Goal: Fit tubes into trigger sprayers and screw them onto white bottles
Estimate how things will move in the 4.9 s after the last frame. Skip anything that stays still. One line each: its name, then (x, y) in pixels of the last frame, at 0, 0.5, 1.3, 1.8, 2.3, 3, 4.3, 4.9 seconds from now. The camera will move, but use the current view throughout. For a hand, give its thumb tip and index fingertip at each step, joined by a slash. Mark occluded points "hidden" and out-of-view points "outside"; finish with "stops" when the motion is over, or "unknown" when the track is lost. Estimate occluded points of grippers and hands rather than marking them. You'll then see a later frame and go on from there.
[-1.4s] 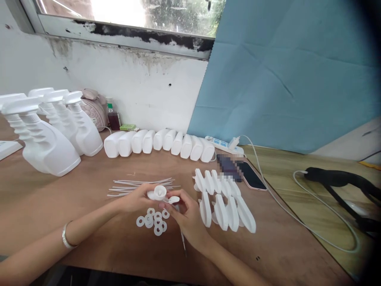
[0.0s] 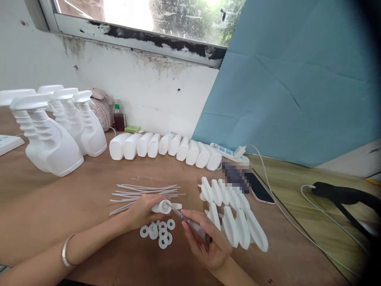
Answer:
white trigger sprayer head: (164, 207) (163, 210) (164, 212) (165, 220) (166, 219) (165, 209) (164, 206) (179, 197)
slim metal-tipped tool with clear handle: (192, 225) (193, 223) (194, 231) (199, 214) (200, 209) (201, 217) (199, 216) (182, 278)
left hand: (167, 214)/(170, 203) (167, 222)/(167, 207) (168, 222)/(167, 210) (168, 229)/(165, 217) (168, 232)/(166, 218) (163, 213)/(172, 206) (160, 205)/(171, 203) (176, 191)/(179, 193)
right hand: (187, 225)/(191, 218) (188, 225)/(204, 228) (190, 229)/(189, 225) (192, 218)/(210, 219) (194, 211)/(213, 207) (195, 221)/(214, 217) (191, 220)/(203, 214) outside

